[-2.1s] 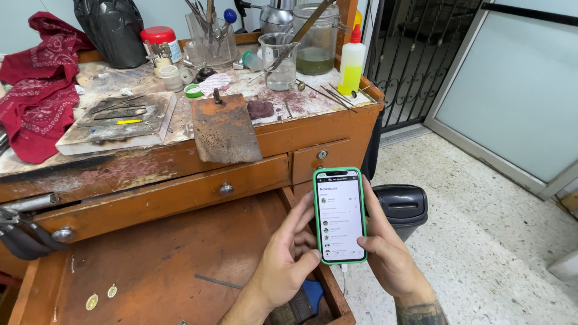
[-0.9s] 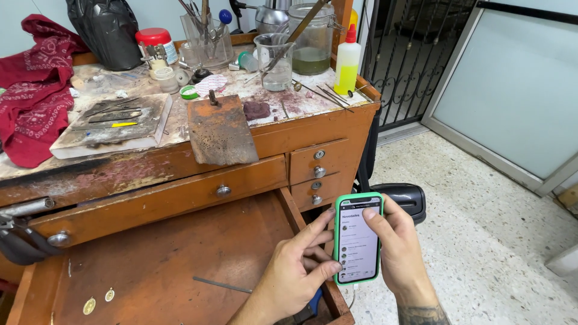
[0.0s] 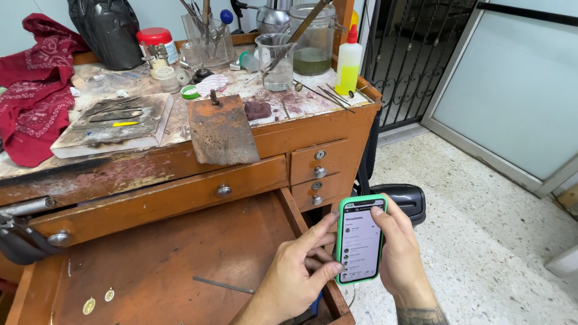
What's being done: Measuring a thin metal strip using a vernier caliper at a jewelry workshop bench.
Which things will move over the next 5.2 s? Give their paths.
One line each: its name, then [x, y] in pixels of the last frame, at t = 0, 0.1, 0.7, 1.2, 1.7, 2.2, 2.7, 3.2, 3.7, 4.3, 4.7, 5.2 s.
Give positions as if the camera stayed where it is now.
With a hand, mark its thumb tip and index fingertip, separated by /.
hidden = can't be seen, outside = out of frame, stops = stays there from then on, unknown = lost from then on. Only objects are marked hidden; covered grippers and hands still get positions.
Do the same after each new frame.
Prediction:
smartphone in green case: [360, 240] [360, 240] [345, 225] [333, 213] [326, 219] [318, 228] [325, 223] [325, 224] [328, 224] [327, 224] [326, 225] [322, 226]
white charging cable: [355, 292] [355, 292] [349, 283] [341, 271] [337, 278] [334, 283] [336, 278] [336, 279] [340, 279] [337, 280] [336, 280] [332, 282]
left hand: [339, 267]/[335, 211] [339, 267]/[334, 211] [328, 248]/[309, 197] [318, 235]/[301, 190] [314, 241]/[297, 194] [296, 222]/[285, 191] [320, 252]/[289, 184] [320, 252]/[288, 184] [328, 262]/[290, 186] [313, 255]/[293, 184] [310, 251]/[293, 185] [314, 237]/[288, 188]
right hand: [373, 207]/[361, 208] [376, 208]/[362, 207] [361, 231]/[359, 183] [334, 251]/[351, 178] [340, 256]/[348, 183] [333, 261]/[336, 190] [340, 256]/[343, 184] [339, 250]/[343, 185] [341, 248]/[344, 182] [339, 250]/[347, 183] [340, 252]/[346, 183] [335, 256]/[344, 186]

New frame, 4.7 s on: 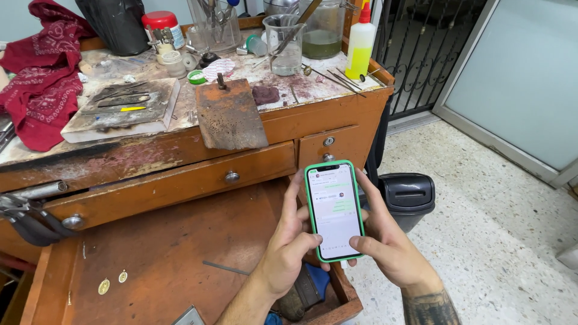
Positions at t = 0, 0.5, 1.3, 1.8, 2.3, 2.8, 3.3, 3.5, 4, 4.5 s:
smartphone in green case: [335, 211] [330, 212] [334, 212] [337, 212] [338, 215] [334, 224] [344, 210] [350, 202] stops
white charging cable: [344, 266] [340, 268] [343, 266] [346, 265] [354, 267] [354, 273] [355, 265] stops
left hand: [318, 237]/[301, 171] [323, 223]/[296, 174] [321, 237]/[298, 174] [322, 240]/[303, 176] [308, 221]/[304, 184] [303, 205]/[298, 197] [318, 223]/[306, 176] [327, 226]/[315, 177] stops
right hand: [349, 239]/[356, 169] [344, 243]/[354, 172] [348, 224]/[353, 170] [361, 218]/[358, 171] [357, 214]/[353, 174] [354, 229]/[344, 182] [365, 224]/[362, 170] [370, 223]/[375, 164] [372, 233]/[371, 166] [370, 236]/[370, 165]

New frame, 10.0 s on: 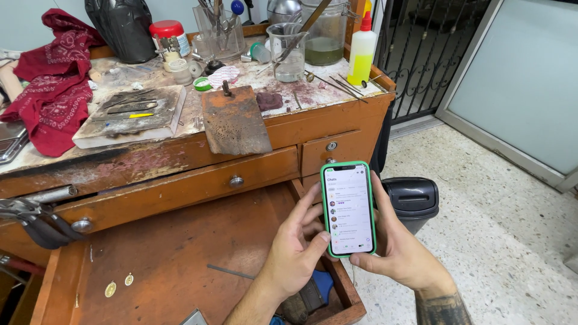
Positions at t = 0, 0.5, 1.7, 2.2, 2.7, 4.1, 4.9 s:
smartphone in green case: [348, 209] [348, 210] [348, 210] [380, 234] [353, 213] stops
white charging cable: [353, 267] [353, 267] [353, 266] [362, 282] [358, 269] stops
left hand: [330, 232]/[317, 184] [330, 233]/[316, 185] [330, 232]/[316, 185] [354, 262]/[363, 212] [334, 235]/[322, 188] stops
right hand: [347, 256]/[369, 172] [347, 256]/[369, 171] [347, 251]/[369, 172] [382, 196]/[393, 166] [353, 241]/[375, 165] [358, 237]/[376, 167] [364, 219]/[372, 167]

